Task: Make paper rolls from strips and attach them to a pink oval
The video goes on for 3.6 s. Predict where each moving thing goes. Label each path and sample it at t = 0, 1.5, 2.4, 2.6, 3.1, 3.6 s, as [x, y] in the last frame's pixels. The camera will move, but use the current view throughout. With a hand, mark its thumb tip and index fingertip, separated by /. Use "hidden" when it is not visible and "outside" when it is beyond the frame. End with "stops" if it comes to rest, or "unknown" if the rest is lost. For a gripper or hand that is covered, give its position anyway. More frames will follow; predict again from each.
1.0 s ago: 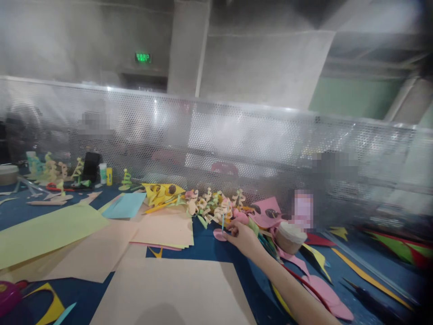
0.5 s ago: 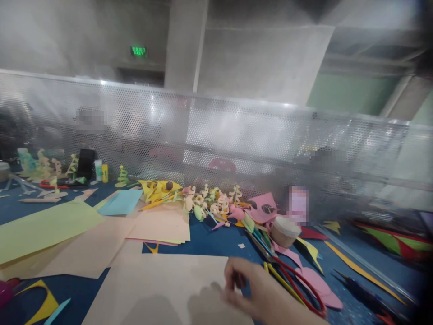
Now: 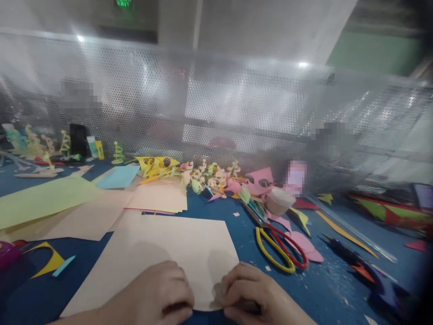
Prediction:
large pale pink paper sheet: [166, 262] [165, 258] [187, 261] [192, 262] [197, 265] [197, 266]
left hand: [191, 310]/[192, 321] [199, 320]/[204, 309] unknown
right hand: [225, 311]/[223, 317] [213, 296]/[233, 282] [254, 262]/[253, 262] [231, 301]/[227, 303] [223, 315]/[225, 318] [222, 313]/[210, 304]

